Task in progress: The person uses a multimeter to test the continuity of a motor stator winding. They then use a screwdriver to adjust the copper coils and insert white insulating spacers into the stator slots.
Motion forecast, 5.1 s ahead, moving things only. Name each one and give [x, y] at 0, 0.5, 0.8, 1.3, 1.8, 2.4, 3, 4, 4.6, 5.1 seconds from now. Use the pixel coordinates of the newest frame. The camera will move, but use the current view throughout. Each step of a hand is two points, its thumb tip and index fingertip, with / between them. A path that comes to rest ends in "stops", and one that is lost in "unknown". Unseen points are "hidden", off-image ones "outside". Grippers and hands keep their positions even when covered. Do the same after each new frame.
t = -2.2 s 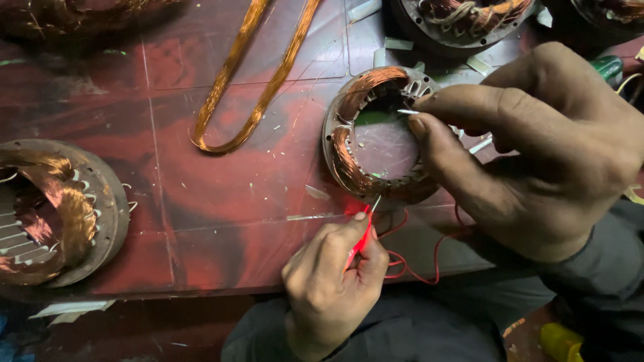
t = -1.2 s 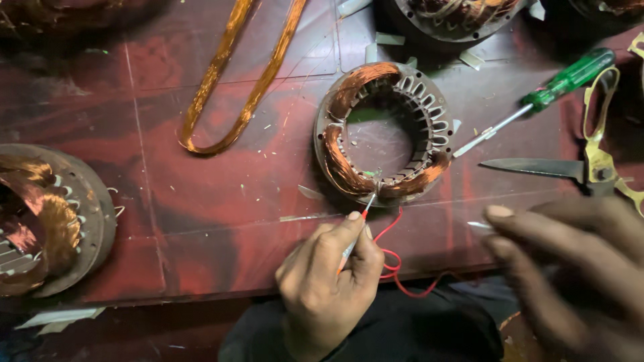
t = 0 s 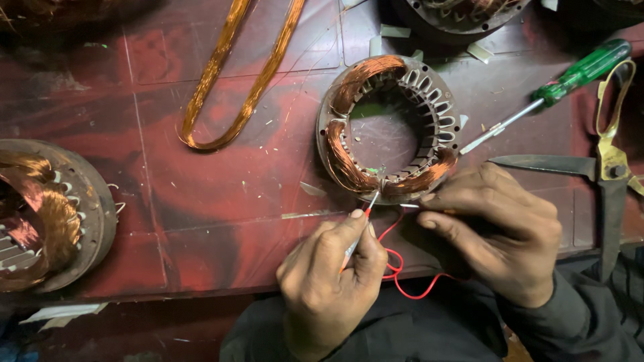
orange test probe with red lead: [445, 210] [446, 213] [447, 213] [448, 215] [451, 208] [449, 210] [449, 208] [450, 209] [464, 212] [453, 215]
right hand: [424, 215]/[436, 198] [423, 216]/[434, 199] [425, 216]/[435, 201] [426, 219]/[437, 204] [431, 209]/[439, 196] [425, 210]/[435, 197] [424, 211]/[434, 193] [425, 211]/[435, 196] [443, 208]/[452, 196] [440, 216]/[452, 199]

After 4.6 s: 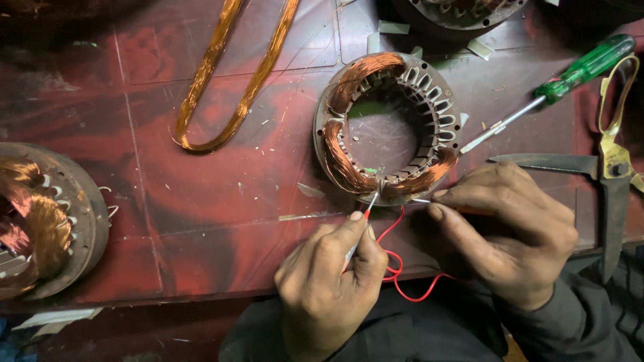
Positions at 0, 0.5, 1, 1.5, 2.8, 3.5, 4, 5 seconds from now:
orange test probe with red lead: [461, 208] [450, 211] [440, 208] [437, 210] [449, 212] [445, 236] [447, 236] [422, 204]
right hand: [440, 204]/[449, 192] [437, 212]/[450, 195] [430, 210]/[442, 193] [423, 211]/[436, 194] [429, 214]/[445, 197] [400, 206]/[449, 200] [400, 214]/[453, 195] [443, 223]/[424, 195]

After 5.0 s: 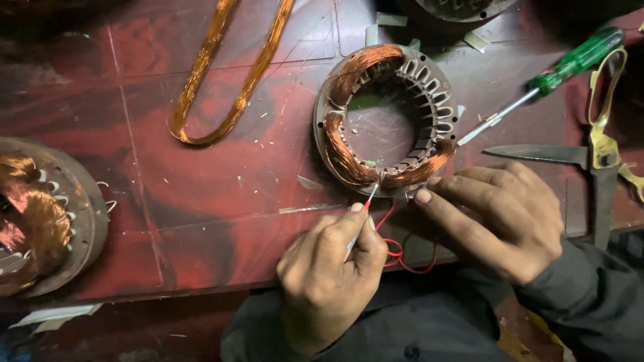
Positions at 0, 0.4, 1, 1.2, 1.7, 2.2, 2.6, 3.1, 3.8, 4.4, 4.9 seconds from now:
clear test probe with red light: [355, 234] [356, 232] [359, 231] [359, 231] [349, 254] [346, 143] [356, 137] [382, 122] [358, 122] stops
left hand: [364, 211]/[355, 207] [363, 207]/[354, 205] [364, 210]/[357, 204] [364, 209]/[357, 203] [366, 233]/[350, 226] [377, 125]/[365, 83] [395, 119]/[376, 91] [408, 114]/[412, 62] [365, 79]/[383, 66] stops
right hand: [442, 215]/[424, 188] [415, 208]/[427, 184] [404, 201]/[423, 185] [402, 202]/[422, 188] [405, 196]/[427, 184] [408, 200]/[427, 184] [412, 198]/[431, 181] [407, 197]/[429, 183] [410, 201]/[433, 184] [408, 200]/[429, 186] [412, 202]/[437, 184]

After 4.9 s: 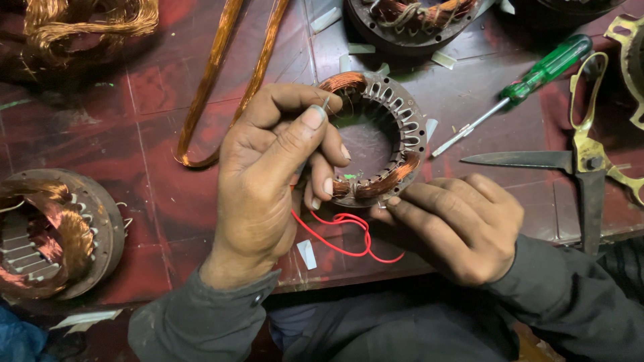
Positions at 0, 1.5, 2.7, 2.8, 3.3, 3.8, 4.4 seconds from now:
orange test probe with red lead: [387, 204] [358, 115] [455, 210] [442, 217] [388, 209] stops
left hand: [308, 111]/[328, 102] [310, 116]/[327, 106] [316, 120]/[336, 114] [314, 121]/[334, 115] [318, 121]/[338, 114] stops
right hand: [384, 214]/[399, 196] [374, 131]/[369, 115] [438, 201]/[449, 185] [430, 218]/[447, 193] [382, 223]/[389, 198] [379, 210]/[392, 199] [385, 214]/[396, 201]

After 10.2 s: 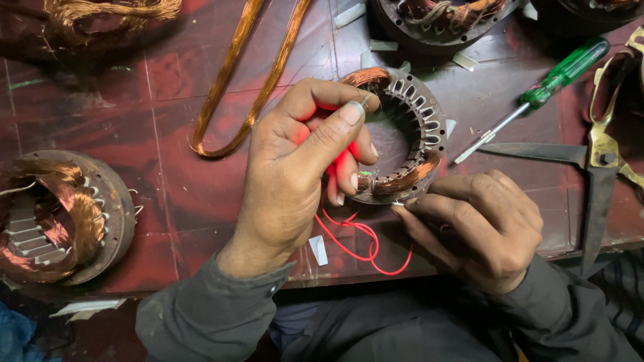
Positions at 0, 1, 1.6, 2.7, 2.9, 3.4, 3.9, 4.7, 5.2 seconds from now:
clear test probe with red light: [341, 139] [343, 138] [343, 140] outside outside [612, 289] outside [518, 84] hidden
orange test probe with red lead: [409, 205] [409, 205] [409, 208] outside outside hidden hidden hidden [506, 115]
left hand: [348, 109]/[368, 102] [350, 110]/[369, 103] [351, 111]/[369, 106] outside outside [471, 344]/[489, 346] [357, 238]/[381, 170] [366, 253]/[382, 205] [358, 233]/[369, 197]
right hand: [403, 206]/[417, 195] [403, 206]/[419, 198] [405, 210]/[422, 201] outside outside outside/[606, 356] [627, 143]/outside [544, 108]/[541, 82] [495, 140]/[496, 82]

